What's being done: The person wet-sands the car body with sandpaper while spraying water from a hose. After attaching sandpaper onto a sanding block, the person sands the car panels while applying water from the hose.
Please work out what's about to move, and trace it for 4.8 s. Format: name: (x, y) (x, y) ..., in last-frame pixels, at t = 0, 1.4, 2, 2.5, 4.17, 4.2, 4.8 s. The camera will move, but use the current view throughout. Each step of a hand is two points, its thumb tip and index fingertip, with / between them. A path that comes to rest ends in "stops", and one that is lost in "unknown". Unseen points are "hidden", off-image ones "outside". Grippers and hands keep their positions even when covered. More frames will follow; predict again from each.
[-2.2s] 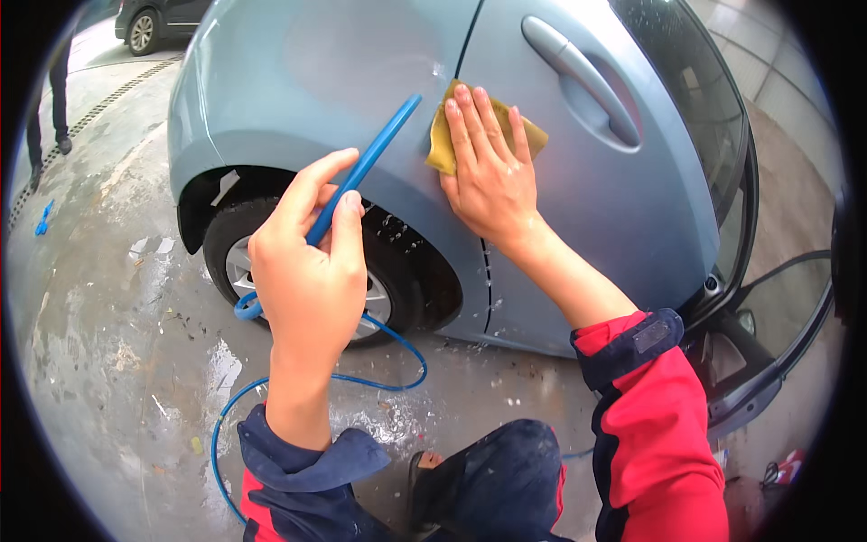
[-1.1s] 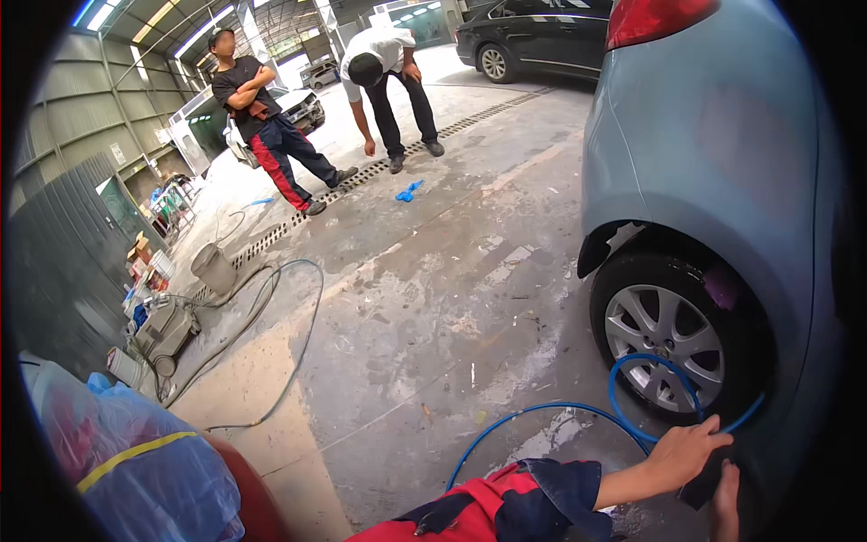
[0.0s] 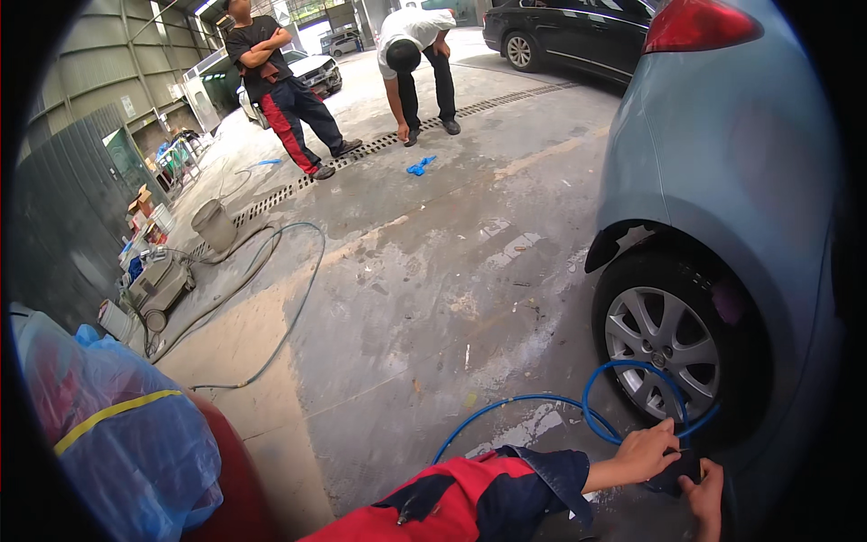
blue water hose: (630, 364) (762, 351) (776, 290) (770, 299) stops
yellow-backed sandpaper sheet: (673, 470) (769, 456) (810, 347) (814, 356) (820, 337) (823, 322) (816, 340)
left hand: (674, 457)/(667, 451) (728, 368)/(751, 343) (758, 309)/(765, 281) stops
right hand: (683, 479)/(695, 464) (786, 451)/(792, 423) (792, 377)/(801, 332) (799, 358)/(808, 305) (809, 328)/(817, 278) (810, 327)/(817, 279) (784, 365)/(807, 313)

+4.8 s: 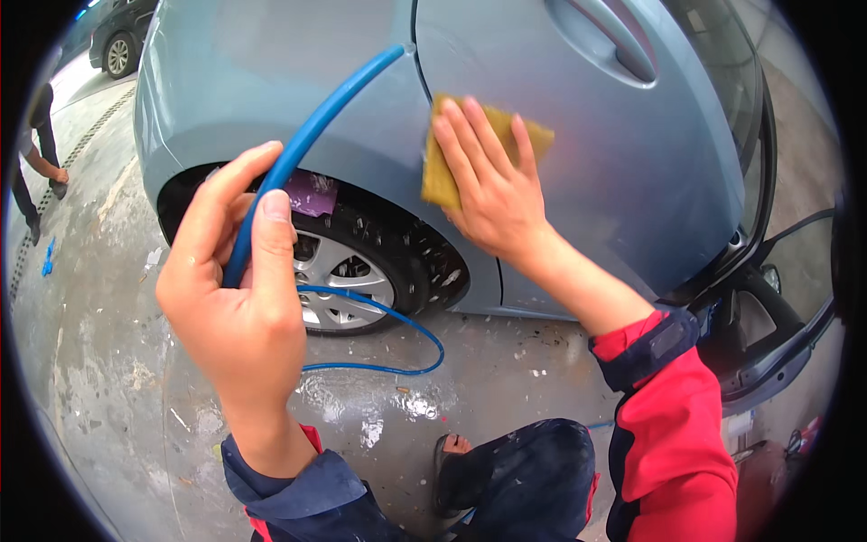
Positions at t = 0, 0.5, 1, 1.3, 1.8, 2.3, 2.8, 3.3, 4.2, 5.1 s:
blue water hose: (287, 163) (289, 166) (290, 162) (276, 166) (287, 173) (300, 168) (296, 160) (266, 161) (337, 187) (279, 160)
yellow-backed sandpaper sheet: (481, 152) (478, 138) (476, 141) (461, 101) (493, 183) (470, 177) (452, 142) (464, 160) (494, 248) (455, 169)
left hand: (273, 197)/(267, 157) (269, 204)/(263, 165) (270, 201)/(265, 160) (264, 200)/(257, 163) (270, 208)/(265, 169) (278, 201)/(274, 159) (281, 202)/(273, 160) (243, 199)/(236, 160) (312, 221)/(306, 175) (266, 201)/(259, 159)
right hand: (447, 201)/(441, 133) (443, 164)/(440, 98) (437, 164)/(436, 101) (430, 147)/(427, 73) (459, 189)/(450, 132) (448, 203)/(437, 150) (420, 183)/(425, 108) (420, 165)/(417, 88) (452, 251)/(465, 203) (424, 214)/(434, 141)

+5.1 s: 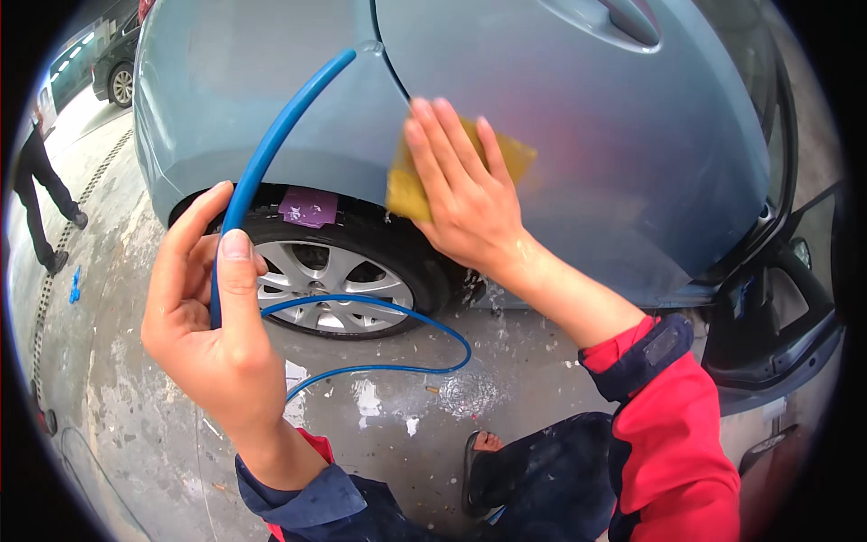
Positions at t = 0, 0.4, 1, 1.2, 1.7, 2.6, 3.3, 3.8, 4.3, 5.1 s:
blue water hose: (247, 190) (265, 191) (269, 207) (280, 192) (252, 196) (255, 166) (262, 127) (365, 153) (340, 153) (335, 159)
yellow-backed sandpaper sheet: (454, 165) (445, 146) (493, 185) (477, 154) (495, 177) (438, 92) (456, 20) (712, 175) (611, 157) (563, 158)
left hand: (238, 232)/(229, 192) (253, 229)/(239, 187) (253, 242)/(236, 197) (264, 234)/(248, 189) (234, 234)/(222, 191) (242, 215)/(231, 176) (243, 207)/(231, 169) (335, 214)/(322, 174) (317, 204)/(305, 159) (321, 201)/(306, 153)
right hand: (428, 215)/(426, 139) (427, 204)/(416, 128) (449, 210)/(448, 138) (442, 195)/(438, 123) (443, 194)/(450, 121) (417, 164)/(394, 75) (402, 68)/outside (684, 161)/(726, 147) (545, 170)/(560, 92) (514, 183)/(512, 114)

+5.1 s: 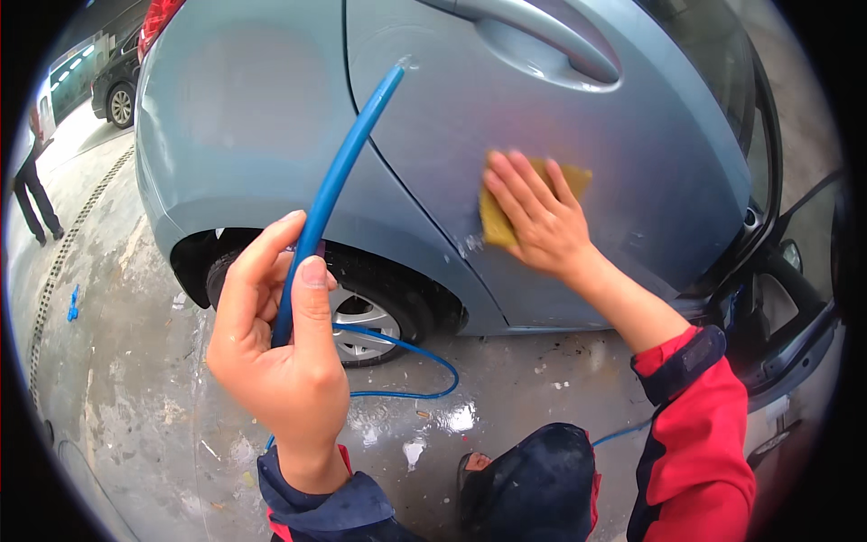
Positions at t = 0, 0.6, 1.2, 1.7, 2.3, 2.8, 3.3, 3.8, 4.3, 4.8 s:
blue water hose: (316, 224) (264, 222) (238, 206) (235, 213) (342, 266) (393, 369) (386, 377) (376, 378) (359, 383) (349, 384)
yellow-backed sandpaper sheet: (528, 198) (456, 158) (435, 214) (445, 250) (438, 390) (438, 412) (428, 415) (445, 404) (506, 298) (506, 306)
left hand: (307, 258)/(293, 219) (281, 260)/(267, 220) (270, 258)/(254, 219) (289, 251)/(273, 214) (379, 299)/(378, 267) (391, 401)/(410, 388) (407, 419)/(407, 395) (400, 411)/(405, 394) stops
right hand: (484, 223)/(478, 162) (416, 202)/(407, 131) (409, 266)/(399, 200) (430, 266)/(415, 221) (455, 402)/(442, 380) (449, 413)/(437, 403) (432, 415)/(428, 405) (454, 396)/(434, 371) (487, 315)/(483, 284) (474, 315)/(481, 289)

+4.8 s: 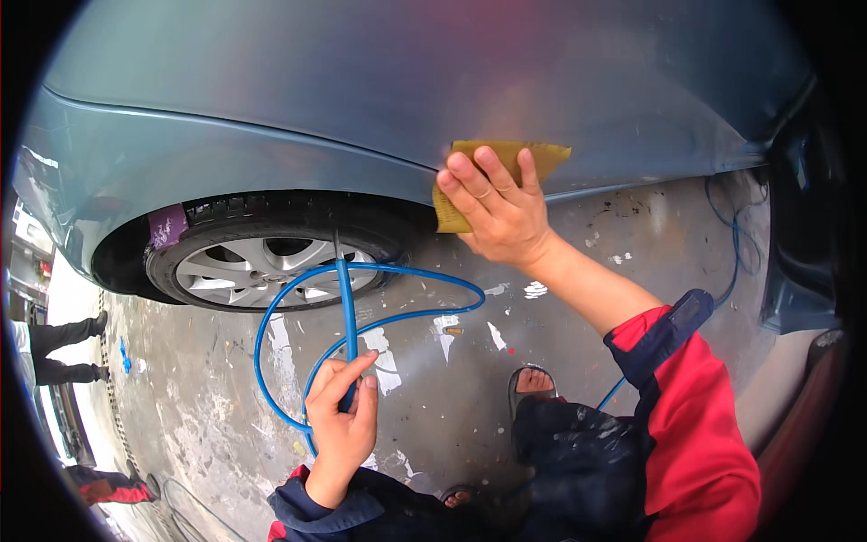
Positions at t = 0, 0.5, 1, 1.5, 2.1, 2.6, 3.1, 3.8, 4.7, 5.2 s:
blue water hose: (349, 325) (375, 334) (385, 330) (404, 322) (357, 323) (319, 363) (278, 391) (212, 464) stops
yellow-backed sandpaper sheet: (490, 180) (473, 165) (493, 179) (448, 339) (490, 358) (536, 303) hidden hidden (94, 352) (73, 428)
left hand: (372, 380)/(373, 356) (387, 387)/(389, 363) (398, 390)/(400, 365) (424, 408)/(423, 380) (490, 374)/(489, 363) (493, 366)/(494, 359) (557, 435)/(557, 419) outside unknown
right hand: (448, 206)/(426, 165) (442, 219)/(420, 161) (452, 208)/(436, 160) (452, 328)/(449, 316) (477, 341)/(475, 339) (529, 295)/(539, 290) (649, 316)/(664, 309) (552, 207)/(517, 171) (93, 371)/(103, 353) (73, 428)/(72, 427)

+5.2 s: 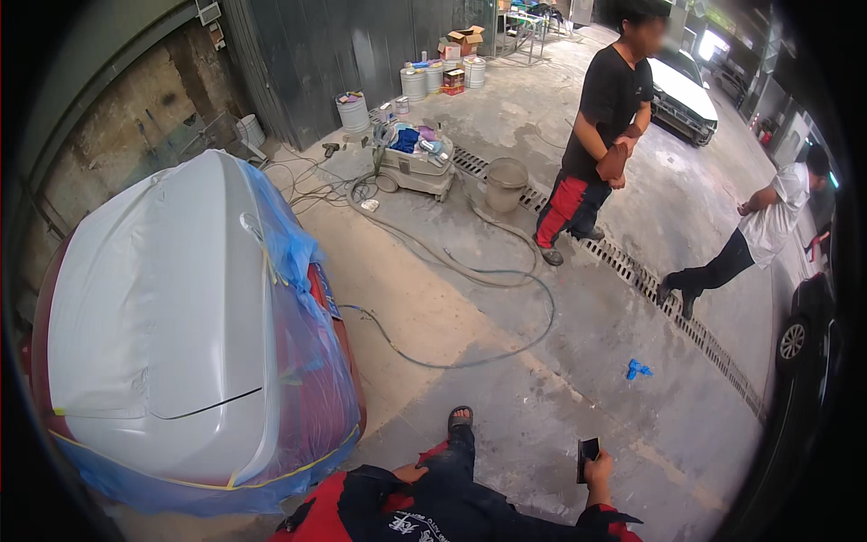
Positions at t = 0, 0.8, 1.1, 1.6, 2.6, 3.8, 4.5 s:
yellow-backed sandpaper sheet: (588, 459) (575, 323) (496, 206) (396, 145) (298, 120) (339, 113) (325, 102)
left hand: (431, 470)/(419, 473) (437, 294)/(434, 293) (432, 233)/(431, 233) (400, 136)/(397, 147) (298, 118)/(302, 120) (341, 110)/(338, 112) (334, 101)/(329, 106)
right hand: (587, 461)/(593, 452) (571, 320)/(574, 315) (494, 207)/(494, 199) (402, 146)/(402, 141) (400, 135)/(405, 139) (363, 122)/(365, 127) (360, 113)/(361, 117)

